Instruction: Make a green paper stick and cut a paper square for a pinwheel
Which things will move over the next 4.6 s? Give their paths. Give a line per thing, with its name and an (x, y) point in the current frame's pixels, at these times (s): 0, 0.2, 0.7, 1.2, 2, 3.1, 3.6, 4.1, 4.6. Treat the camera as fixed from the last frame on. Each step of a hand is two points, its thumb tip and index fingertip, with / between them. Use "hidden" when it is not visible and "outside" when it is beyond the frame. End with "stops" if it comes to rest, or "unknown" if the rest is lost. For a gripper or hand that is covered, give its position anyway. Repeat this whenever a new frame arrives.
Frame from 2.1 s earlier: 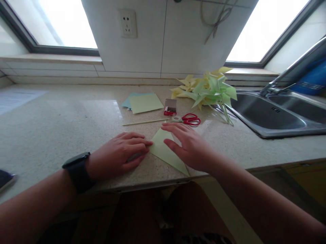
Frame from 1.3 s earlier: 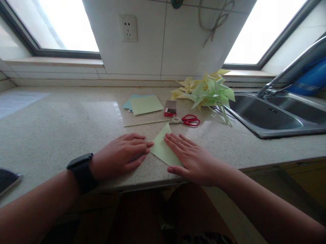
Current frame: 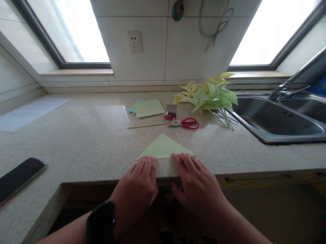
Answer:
light green paper folded into a triangle: (165, 150) (164, 149) (171, 152) (167, 150) (167, 151) (165, 154) (172, 165) (169, 165) (170, 161)
left hand: (152, 178)/(156, 160) (143, 178)/(145, 162) (151, 182)/(151, 159) (156, 182)/(162, 163) (152, 180)/(160, 161) (137, 180)/(147, 171) (145, 191)/(152, 185) (137, 182)/(146, 177) (136, 171)/(142, 170)
right hand: (175, 178)/(172, 156) (185, 178)/(184, 155) (186, 183)/(189, 158) (169, 188)/(166, 161) (195, 178)/(192, 160) (192, 177)/(189, 158) (160, 188)/(157, 185) (182, 176)/(179, 175) (206, 172)/(207, 174)

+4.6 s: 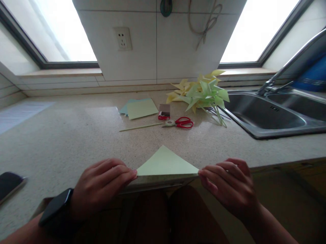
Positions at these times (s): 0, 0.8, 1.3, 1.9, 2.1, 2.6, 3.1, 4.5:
light green paper folded into a triangle: (165, 164) (166, 165) (167, 177) (146, 230) (147, 230) (148, 218) (151, 213) outside
left hand: (128, 178)/(135, 176) (133, 181)/(133, 184) (140, 218)/(136, 212) (141, 184)/(152, 193) (150, 203)/(155, 209) (157, 218)/(161, 208) (151, 202)/(162, 203) (147, 187)/(146, 201)
right hand: (202, 172)/(202, 175) (209, 174)/(207, 173) (176, 189)/(167, 180) outside outside/(156, 235) (170, 211)/(172, 222) (163, 203)/(163, 204) (176, 239)/(161, 235)

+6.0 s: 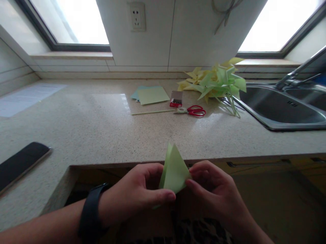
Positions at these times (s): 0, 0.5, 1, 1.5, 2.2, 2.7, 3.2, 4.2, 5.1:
light green paper folded into a triangle: (173, 176) (172, 177) (170, 192) (171, 191) (171, 189) (171, 185) (174, 184) (184, 191) (182, 207)
left hand: (177, 195)/(181, 178) (178, 194)/(182, 181) (166, 167)/(168, 172) (166, 168)/(169, 172) (165, 167)/(169, 172) (161, 167)/(163, 169) (161, 167)/(160, 172) (164, 172)/(161, 182) (170, 199)/(168, 199)
right hand: (185, 180)/(188, 176) (184, 175)/(181, 176) (182, 183)/(180, 187) (184, 183)/(181, 190) (184, 182)/(182, 190) (185, 181)/(180, 182) (191, 181)/(188, 191) (194, 174)/(198, 190) (181, 183)/(189, 197)

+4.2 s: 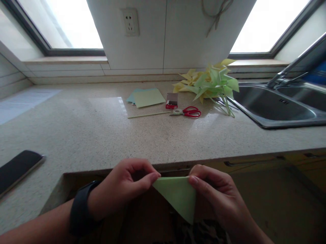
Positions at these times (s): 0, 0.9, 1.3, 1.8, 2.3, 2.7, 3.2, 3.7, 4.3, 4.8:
light green paper folded into a triangle: (180, 194) (179, 210) (175, 197) (174, 193) (172, 187) (170, 181) (166, 175) (164, 169) (167, 165) (169, 150)
left hand: (160, 175)/(157, 186) (167, 202)/(165, 202) (167, 188)/(160, 200) (167, 185)/(156, 196) (165, 180)/(156, 193) (162, 175)/(156, 188) (161, 171)/(154, 184) (158, 165)/(152, 178) (159, 164)/(160, 168) (162, 159)/(169, 145)
right hand: (189, 175)/(194, 192) (177, 185)/(186, 199) (175, 176)/(176, 184) (178, 175)/(177, 186) (183, 175)/(187, 191) (187, 173)/(190, 187) (189, 170)/(192, 183) (203, 159)/(206, 179) (188, 158)/(187, 160) (179, 140)/(176, 143)

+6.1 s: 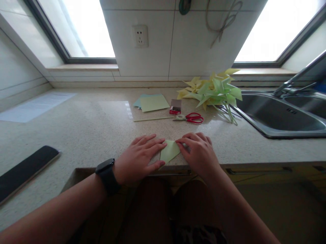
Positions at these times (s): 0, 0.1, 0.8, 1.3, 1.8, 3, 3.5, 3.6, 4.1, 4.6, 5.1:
light green paper folded into a triangle: (169, 149) (169, 148) (167, 147) (169, 148) (170, 148) (166, 141) (166, 142) (166, 142) (165, 141) stops
left hand: (164, 164)/(168, 145) (164, 163)/(167, 144) (163, 163)/(166, 142) (163, 164)/(167, 143) (163, 165)/(168, 143) (157, 165)/(165, 151) (157, 162)/(161, 154) (157, 162)/(161, 155) (155, 156)/(158, 144) (158, 160)/(161, 145) (156, 153)/(156, 142)
right hand: (179, 144)/(176, 142) (179, 143)/(176, 142) (159, 156)/(164, 138) (178, 156)/(177, 142) (187, 156)/(186, 143) (164, 169)/(162, 150) (172, 163)/(173, 149) (176, 159)/(178, 148) (178, 158)/(178, 148) (162, 168)/(161, 149) (163, 167)/(161, 150)

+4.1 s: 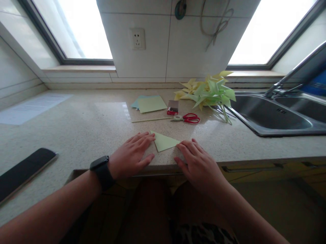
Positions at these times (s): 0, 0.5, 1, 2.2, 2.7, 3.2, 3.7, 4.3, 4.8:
light green paper folded into a triangle: (163, 141) (164, 139) (163, 139) (165, 149) (164, 148) (164, 148) (166, 148) (163, 149) (167, 152)
left hand: (154, 156)/(157, 144) (156, 160)/(159, 145) (154, 153)/(154, 142) (152, 164)/(160, 154) (157, 177)/(165, 159) (157, 180)/(164, 157) (154, 174)/(163, 159) (155, 167)/(159, 151) (158, 168)/(164, 150)
right hand: (176, 157)/(176, 148) (160, 168)/(159, 149) (161, 166)/(159, 150) (175, 172)/(167, 155) (178, 173)/(165, 157) (177, 174)/(166, 158) (183, 141)/(178, 134) (168, 167)/(165, 154) (160, 140)/(164, 137)

